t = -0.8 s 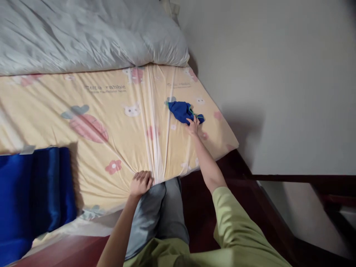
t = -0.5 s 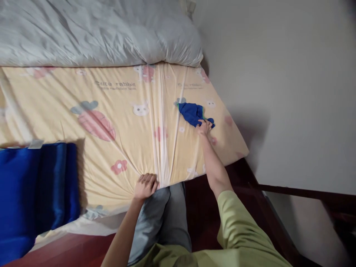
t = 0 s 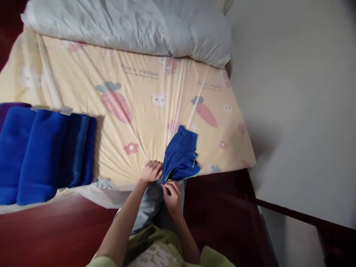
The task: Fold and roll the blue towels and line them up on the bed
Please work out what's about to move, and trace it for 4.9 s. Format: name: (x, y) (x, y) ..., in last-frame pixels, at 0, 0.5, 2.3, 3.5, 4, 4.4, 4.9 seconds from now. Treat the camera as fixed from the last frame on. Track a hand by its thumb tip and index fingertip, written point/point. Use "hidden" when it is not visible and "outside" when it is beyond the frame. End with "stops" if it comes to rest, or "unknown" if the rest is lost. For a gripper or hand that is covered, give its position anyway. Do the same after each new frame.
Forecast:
blue towel with green trim: (180, 156) (179, 174) outside (186, 234) (157, 243) outside outside
left hand: (162, 169)/(161, 168) (161, 175)/(161, 174) (121, 223)/(115, 228) (161, 215)/(165, 213) outside outside unknown
right hand: (165, 185)/(161, 187) (180, 196)/(177, 191) outside/(231, 255) (223, 266)/(215, 261) (192, 246)/(187, 239) (235, 240)/(228, 228) outside

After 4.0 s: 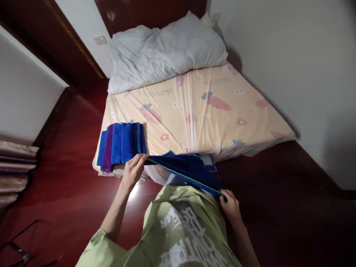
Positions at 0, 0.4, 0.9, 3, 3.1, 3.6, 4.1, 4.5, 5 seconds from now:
blue towel with green trim: (186, 169) (190, 167) (191, 136) (183, 133) (184, 133) (184, 131) (181, 136) (180, 137) (180, 133)
left hand: (141, 160)/(149, 156) (131, 147)/(137, 144) (107, 123)/(111, 122) (150, 160)/(153, 156) (152, 161)/(155, 159) (153, 130)/(153, 131) (150, 118)/(150, 117) (153, 117)/(149, 120) (153, 112)/(150, 112)
right hand: (220, 192)/(217, 191) (248, 172)/(244, 169) (311, 125)/(300, 123) unknown

